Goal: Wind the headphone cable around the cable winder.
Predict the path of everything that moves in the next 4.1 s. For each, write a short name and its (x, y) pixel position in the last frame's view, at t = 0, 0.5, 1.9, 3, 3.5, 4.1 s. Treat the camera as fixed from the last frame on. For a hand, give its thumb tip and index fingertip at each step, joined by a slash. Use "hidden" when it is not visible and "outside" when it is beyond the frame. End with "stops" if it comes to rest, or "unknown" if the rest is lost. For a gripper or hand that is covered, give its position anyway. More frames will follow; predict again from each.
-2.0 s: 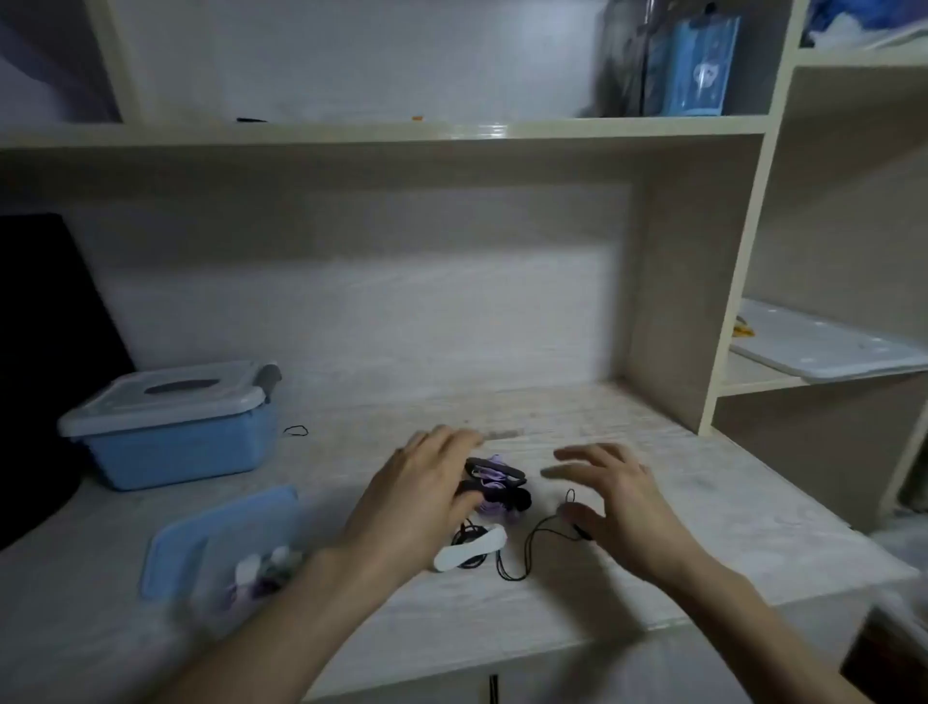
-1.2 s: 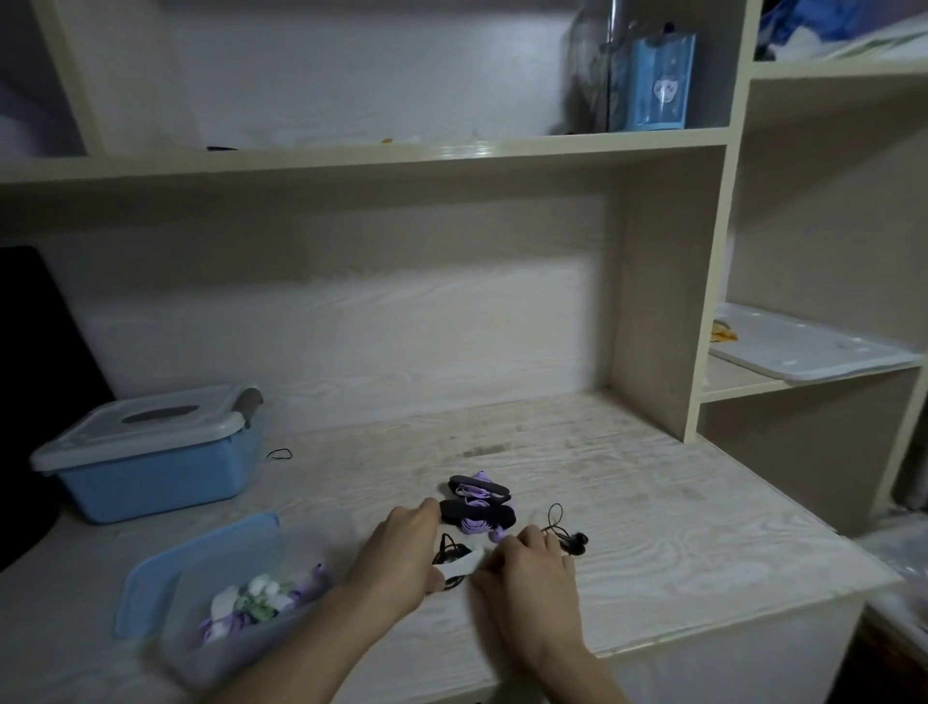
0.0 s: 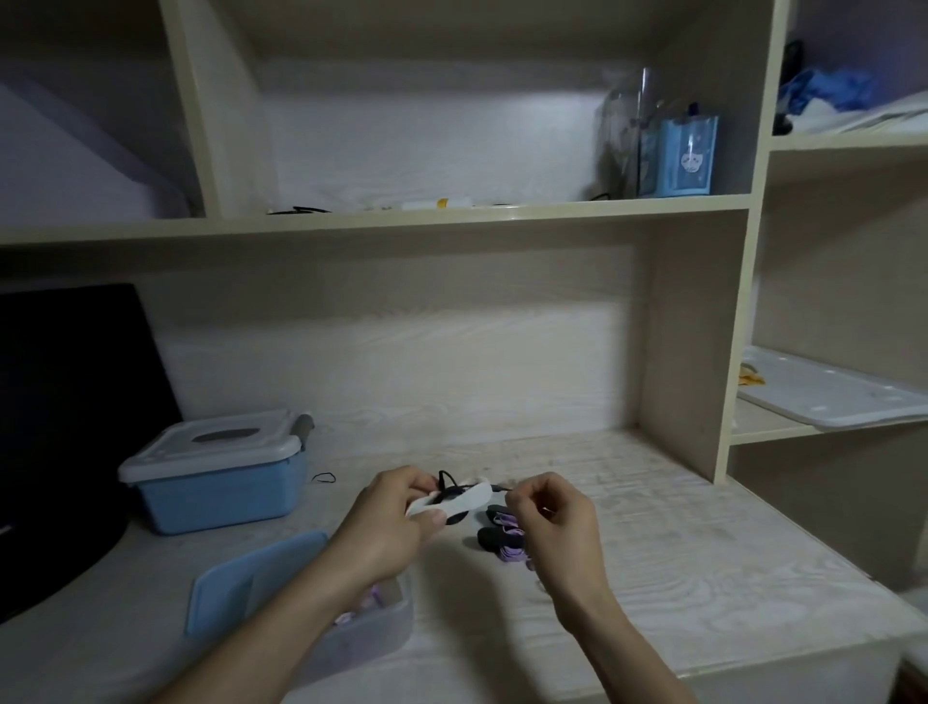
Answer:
white cable winder: (451, 502) (460, 468) (455, 478) (443, 477) (456, 520) (471, 534)
black wired earphones: (471, 491) (466, 484) (482, 553) (463, 501) (465, 519) (483, 532)
left hand: (442, 516)/(442, 493) (459, 498)/(462, 478) (466, 487)/(468, 454) (453, 485)/(444, 462) (461, 530)/(476, 491) (471, 545)/(489, 502)
right hand: (520, 500)/(517, 511) (476, 514)/(469, 520) (468, 478)/(495, 528) (479, 511)/(473, 522) (476, 480)/(473, 489) (489, 473)/(496, 476)

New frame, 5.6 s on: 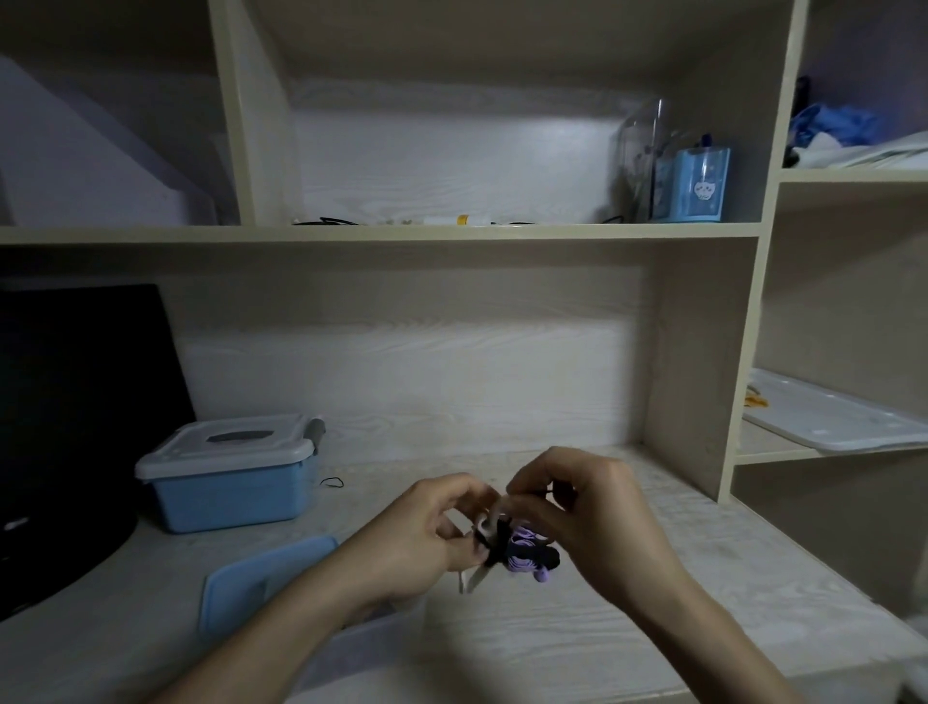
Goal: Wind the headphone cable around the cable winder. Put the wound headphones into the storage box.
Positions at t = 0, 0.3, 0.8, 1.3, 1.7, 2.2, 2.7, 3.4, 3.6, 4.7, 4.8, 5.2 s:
white cable winder: (484, 546) (500, 554) (498, 513) (474, 489) (475, 491) (482, 525) (465, 510) (380, 502) (355, 532) (378, 576) (384, 579) (397, 585)
black wired earphones: (496, 540) (505, 551) (499, 515) (480, 493) (482, 494) (490, 522) (478, 508) (392, 504) (361, 537) (395, 571) (397, 580) (403, 598)
left hand: (486, 547)/(508, 511) (499, 561)/(513, 523) (489, 529)/(501, 487) (476, 495)/(470, 463) (477, 491)/(473, 460) (482, 534)/(492, 496) (472, 532)/(489, 486) (399, 519)/(409, 493) (369, 548)/(383, 528) (380, 574)/(378, 577) (381, 581)/(386, 572) (384, 592)/(400, 581)
right hand: (508, 501)/(514, 506) (524, 486)/(535, 494) (505, 536)/(507, 548) (481, 573)/(464, 570) (497, 556)/(486, 560) (505, 522)/(498, 520) (473, 502)/(477, 472) (408, 506)/(412, 487) (386, 536)/(393, 523) (424, 558)/(407, 558) (438, 553)/(425, 552) (538, 552)/(525, 548)

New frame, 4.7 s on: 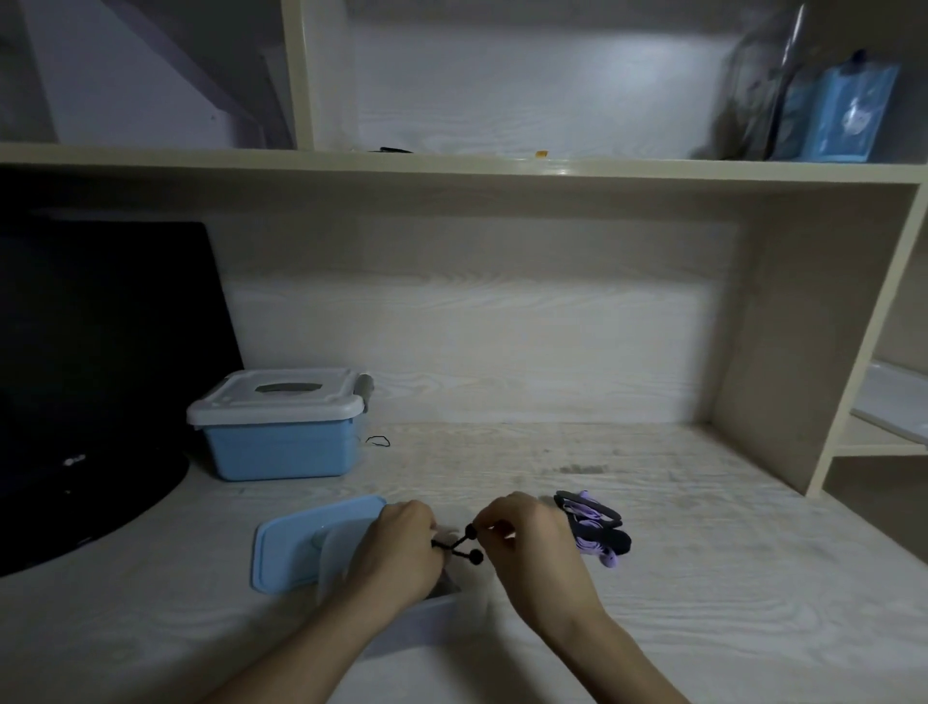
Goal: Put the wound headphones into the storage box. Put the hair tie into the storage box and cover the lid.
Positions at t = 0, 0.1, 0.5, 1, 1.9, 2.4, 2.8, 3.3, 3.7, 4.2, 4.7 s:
white cable winder: (438, 549) (444, 552) (457, 559) (459, 566) (440, 564) stops
black wired earphones: (460, 547) (459, 555) (464, 575) (459, 578) (448, 572) stops
black winder with purple cable: (600, 541) (600, 541) (600, 541) (592, 529) (569, 530) (401, 555) (405, 574) (368, 576) (373, 586) (386, 586) (386, 586)
left hand: (437, 546)/(436, 549) (438, 553)/(443, 544) (441, 564)/(458, 554) (439, 557)/(449, 555) (378, 516)/(395, 497) (325, 561)/(353, 508) (333, 564)/(362, 510) (333, 558)/(363, 512) (373, 549)/(366, 512) (389, 560)/(365, 519) (389, 560)/(364, 516)
right hand: (490, 536)/(471, 534) (506, 532)/(492, 529) (612, 537)/(601, 533) (580, 540)/(578, 519) (560, 538)/(569, 543) (426, 563)/(421, 540) (433, 558)/(436, 551) (374, 564)/(393, 558) (383, 564)/(413, 544) (589, 492)/(597, 472) (588, 513)/(580, 501)

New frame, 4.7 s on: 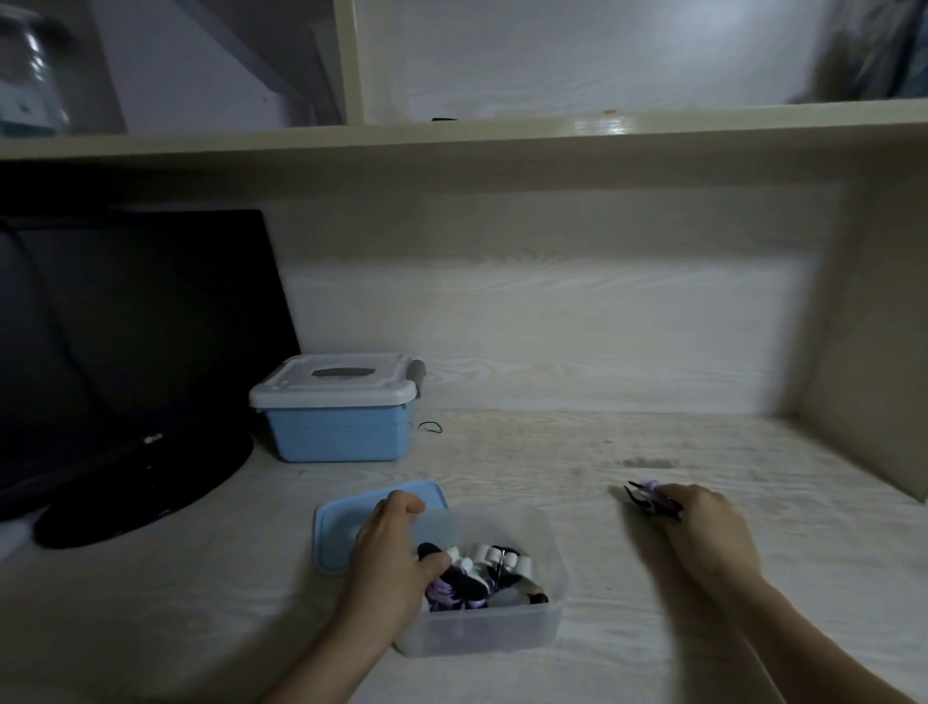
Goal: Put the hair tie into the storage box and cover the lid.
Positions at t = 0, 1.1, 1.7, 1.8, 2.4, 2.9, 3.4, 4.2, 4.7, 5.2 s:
black winder with purple cable: (652, 499) (484, 560) (479, 569) (478, 567) (480, 565) (484, 564) (506, 589) (506, 589) hidden hidden
light blue plastic lid: (370, 523) (370, 523) (370, 523) (370, 523) (370, 523) (375, 525) (390, 475) (484, 537) (474, 552) (472, 556)
left hand: (446, 551)/(420, 504) (445, 547)/(421, 502) (445, 540)/(421, 498) (438, 514)/(414, 484) (337, 546)/(311, 535) (312, 543)/(289, 539) (333, 506)/(334, 481) (401, 519)/(413, 521) (391, 532)/(413, 526) (400, 549)/(405, 553)
right hand: (660, 512)/(650, 498) (491, 558)/(491, 539) (504, 551)/(497, 549) (495, 549)/(496, 556) (506, 546)/(505, 535) (505, 564)/(500, 539) (535, 520)/(532, 506) (545, 516)/(558, 509) (540, 519)/(540, 529) (543, 514)/(537, 520)

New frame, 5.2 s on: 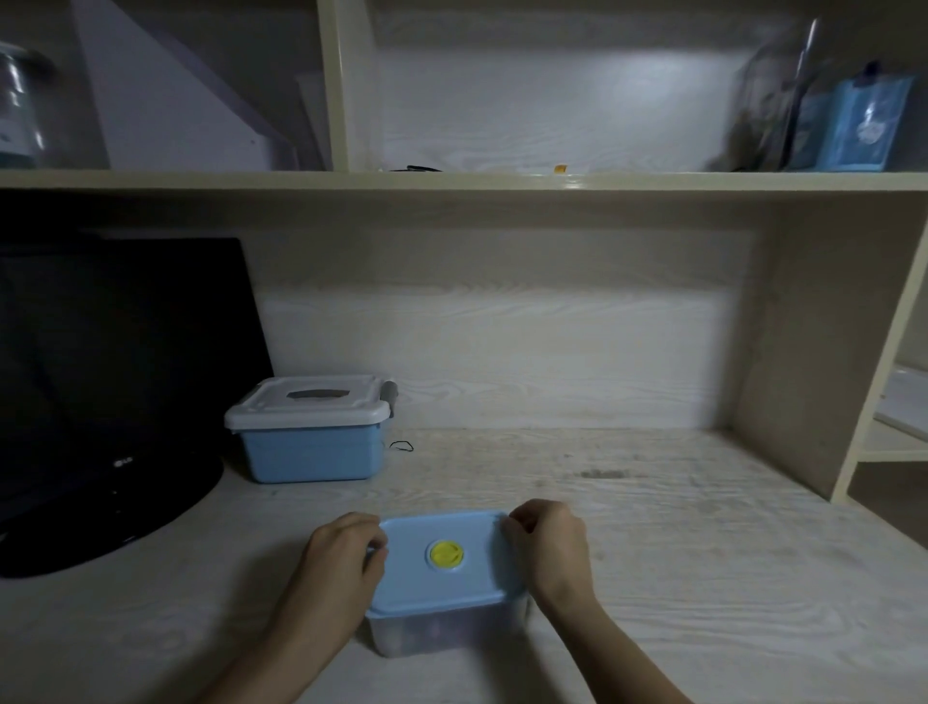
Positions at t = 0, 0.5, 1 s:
left hand: (379, 557)/(383, 560) (367, 558)/(386, 545) (372, 531)/(379, 524)

